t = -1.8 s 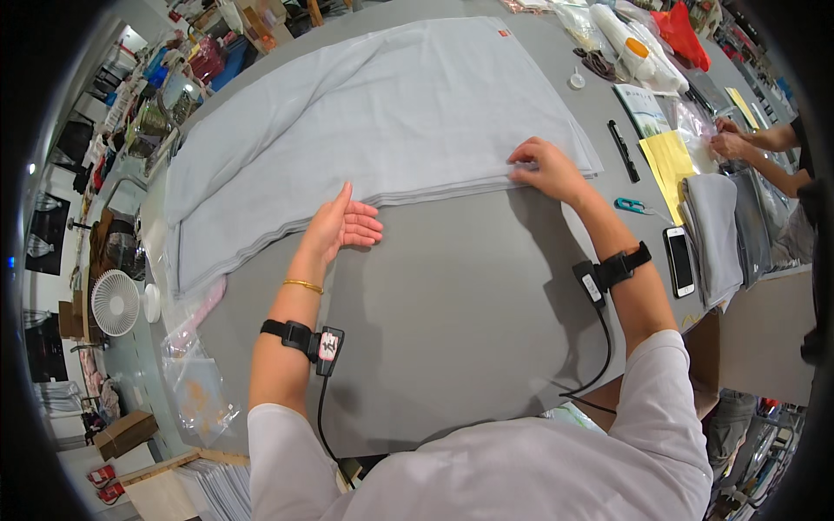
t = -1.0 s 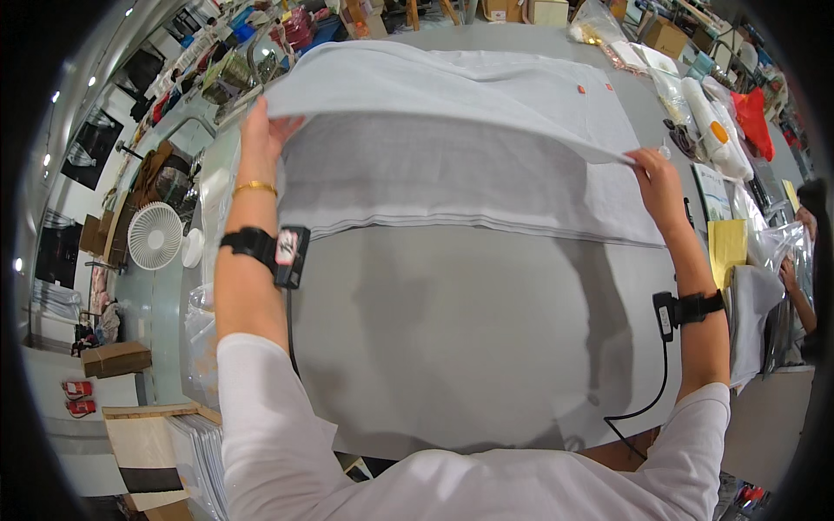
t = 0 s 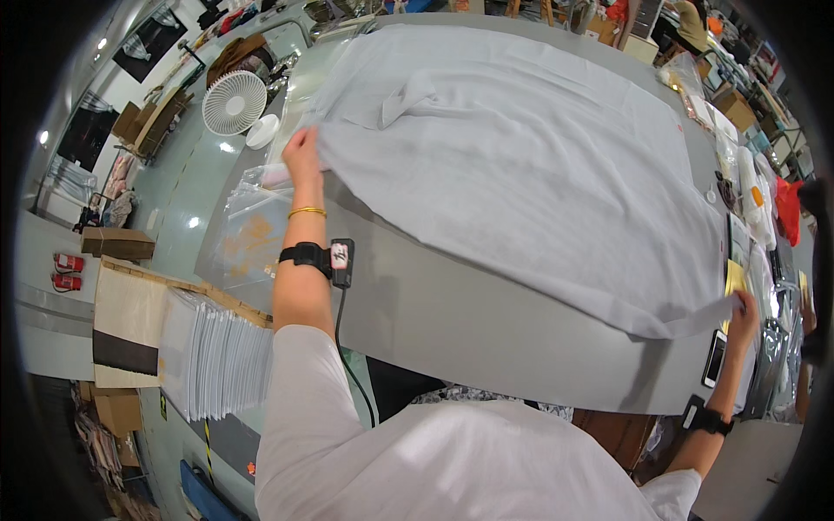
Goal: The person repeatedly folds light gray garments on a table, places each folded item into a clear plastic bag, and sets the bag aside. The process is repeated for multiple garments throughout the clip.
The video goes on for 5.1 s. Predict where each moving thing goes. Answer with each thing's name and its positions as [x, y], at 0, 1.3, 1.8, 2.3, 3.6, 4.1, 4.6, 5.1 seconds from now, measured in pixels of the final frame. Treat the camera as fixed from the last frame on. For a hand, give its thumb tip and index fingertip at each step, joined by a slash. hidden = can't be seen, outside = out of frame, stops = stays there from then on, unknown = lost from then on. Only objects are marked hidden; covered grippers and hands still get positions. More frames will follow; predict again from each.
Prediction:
light gray garment: [515, 189] [584, 122] [489, 168] hidden [511, 269] [514, 236] [528, 279] [480, 261]

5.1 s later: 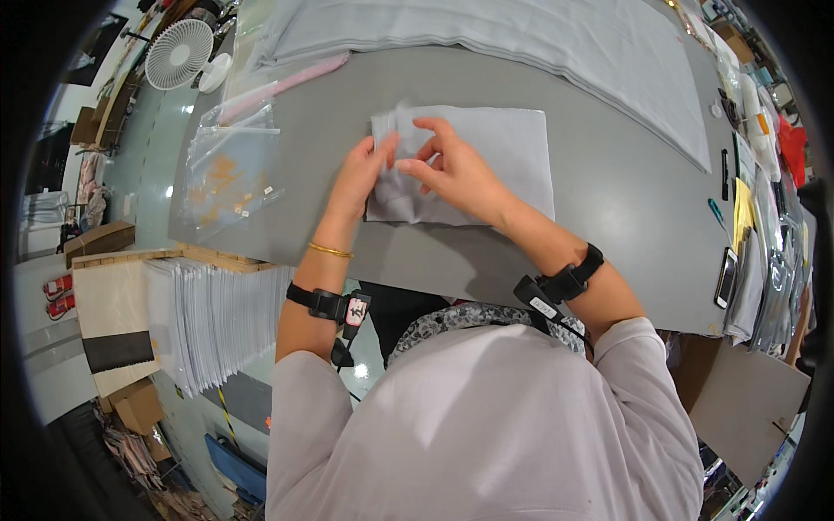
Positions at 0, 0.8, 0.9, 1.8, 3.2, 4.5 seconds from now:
light gray garment: [476, 156] [516, 165] [544, 164] [591, 162] [591, 162] [560, 155]
clear plastic bag with gold print: [231, 180] [231, 180] [231, 180] [234, 137] [571, 305] [356, 38]
left hand: [384, 137]/[394, 142] [460, 205]/[456, 153] [495, 216]/[491, 164] [229, 130]/[231, 135] [522, 212]/[522, 210] [370, 44]/[367, 30]
right hand: [416, 166]/[429, 133] [523, 196]/[531, 144] [553, 193]/[560, 148] [496, 197]/[494, 158] [543, 235]/[553, 216] [590, 165]/[601, 128]

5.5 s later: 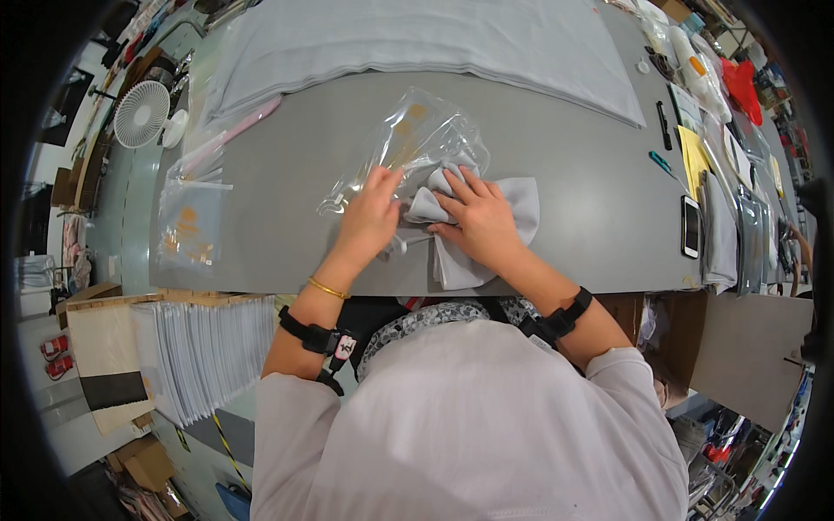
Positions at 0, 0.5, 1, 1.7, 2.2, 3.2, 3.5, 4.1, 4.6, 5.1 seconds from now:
light gray garment: [472, 224] [425, 167] [419, 150] [395, 140] [395, 149] [383, 147] [386, 146] [377, 155] [159, 329] [166, 361]
clear plastic bag with gold print: [410, 146] [409, 157] [403, 145] [395, 139] [394, 148] [380, 148] [380, 148] [372, 155] [158, 328] [165, 363]
left hand: [405, 203]/[409, 174] [437, 286]/[449, 252] [472, 281]/[458, 221] [460, 257]/[436, 200] [386, 224]/[384, 194] [358, 243]/[359, 227] [363, 240]/[367, 231] [364, 240]/[357, 223] [134, 354]/[141, 351] [175, 324]/[141, 323]
right hand: [434, 228]/[436, 191] [438, 225]/[419, 181] [353, 184]/[341, 158] [401, 170]/[377, 152] [406, 230]/[383, 191] [430, 184]/[423, 141] [376, 234]/[367, 223] [482, 141]/[478, 136] [448, 139]/[453, 142] [459, 190]/[466, 190]

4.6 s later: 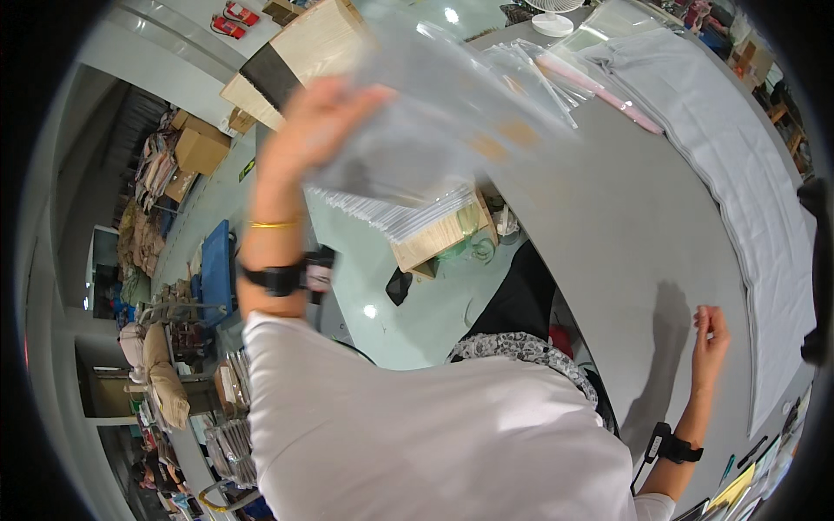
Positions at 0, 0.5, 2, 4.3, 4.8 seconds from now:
light gray garment: [430, 124] [354, 132] hidden hidden hidden
clear plastic bag with gold print: [437, 124] [354, 132] hidden hidden hidden
light gray garment: [743, 169] [743, 169] [774, 249] [758, 231] [732, 230]
left hand: [387, 104]/[389, 111] [402, 125]/[379, 87] [722, 204]/[719, 225] unknown
right hand: [703, 308]/[700, 312] [665, 334]/[665, 339] [745, 440]/[752, 431] [747, 309]/[747, 313] unknown

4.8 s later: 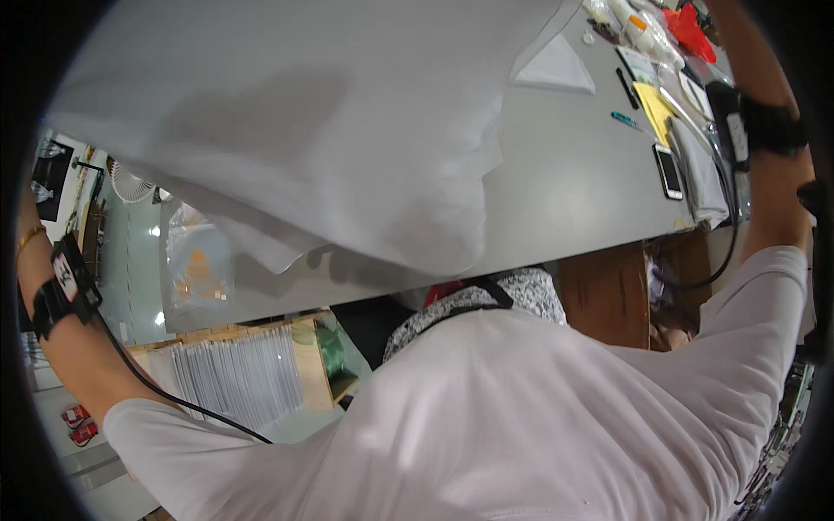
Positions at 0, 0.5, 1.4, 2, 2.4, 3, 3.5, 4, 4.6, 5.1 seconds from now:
light gray garment: [335, 94] [359, 100] [416, 190] [434, 183] [422, 197] [444, 179] [418, 197] [402, 204] [347, 193] [410, 160]

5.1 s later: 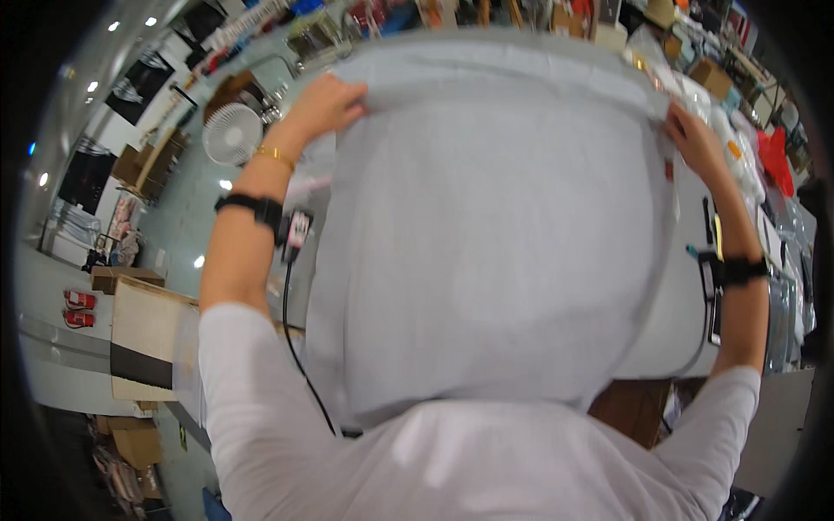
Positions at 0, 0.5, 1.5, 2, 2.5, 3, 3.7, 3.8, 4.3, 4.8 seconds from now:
light gray garment: [495, 241] [491, 265] [483, 259] [492, 249] [492, 217] [518, 264] [474, 256] [480, 258] stops
left hand: [361, 108]/[355, 99] [370, 270]/[383, 241] [337, 233]/[340, 230] [312, 286]/[315, 273] [384, 221]/[380, 190] [414, 257]/[406, 237] [431, 256]/[418, 229] [450, 269]/[441, 233] [298, 217]/[298, 216] [252, 228]/[250, 237]
right hand: [666, 122]/[675, 121] [595, 305]/[602, 264] [608, 257]/[609, 258] [627, 302]/[632, 296] [600, 218]/[619, 213] [637, 234]/[639, 224] [500, 282]/[517, 238] [497, 270]/[513, 225] [434, 294]/[428, 255] [457, 316]/[441, 281]

